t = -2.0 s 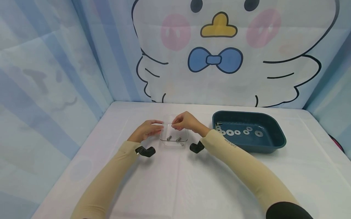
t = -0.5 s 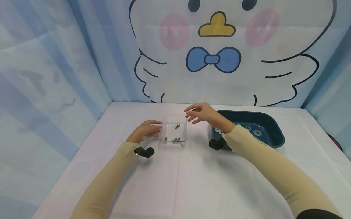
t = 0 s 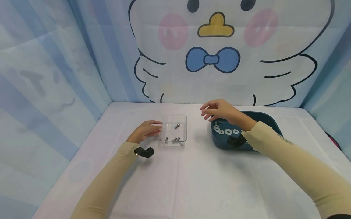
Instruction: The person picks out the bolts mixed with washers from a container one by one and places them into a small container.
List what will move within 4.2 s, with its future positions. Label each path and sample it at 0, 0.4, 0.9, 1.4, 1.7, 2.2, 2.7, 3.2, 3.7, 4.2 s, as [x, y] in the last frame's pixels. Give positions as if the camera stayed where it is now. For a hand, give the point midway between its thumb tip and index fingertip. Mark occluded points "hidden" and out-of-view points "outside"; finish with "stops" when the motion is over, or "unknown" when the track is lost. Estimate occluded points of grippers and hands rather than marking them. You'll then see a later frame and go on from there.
right hand: [202, 111] [214, 113] [216, 118] [216, 121] [215, 123] [214, 124] [214, 125] [214, 122] stops

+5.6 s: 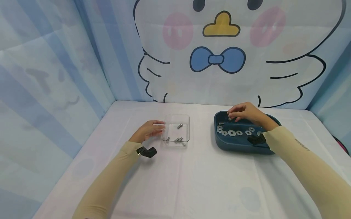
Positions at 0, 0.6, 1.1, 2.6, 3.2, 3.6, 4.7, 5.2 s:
silver metal bolt: [229, 117] [227, 116] [220, 115] [185, 121] [183, 123] [182, 124] [176, 135] [176, 135]
right hand: [229, 115] [226, 113] [218, 112] [185, 119] [183, 123] [182, 123] [184, 119] [202, 118]

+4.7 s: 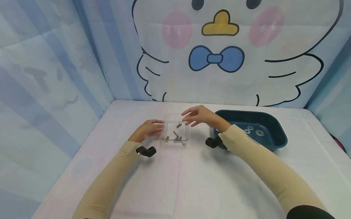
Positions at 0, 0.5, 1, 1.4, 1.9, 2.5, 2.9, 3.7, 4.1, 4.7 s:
right hand: [184, 118] [201, 117] [221, 113] [225, 116] [224, 120] [223, 121] [219, 123] [216, 121] [217, 119] [217, 116]

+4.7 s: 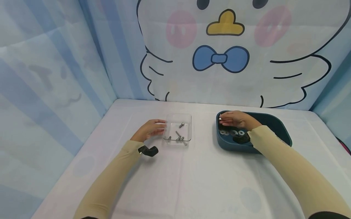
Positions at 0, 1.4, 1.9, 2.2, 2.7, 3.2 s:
silver metal bolt: [220, 119] [212, 117] [194, 122] [189, 124] [186, 125] [183, 135]
right hand: [221, 117] [212, 114] [195, 120] [190, 122] [186, 124] [187, 122]

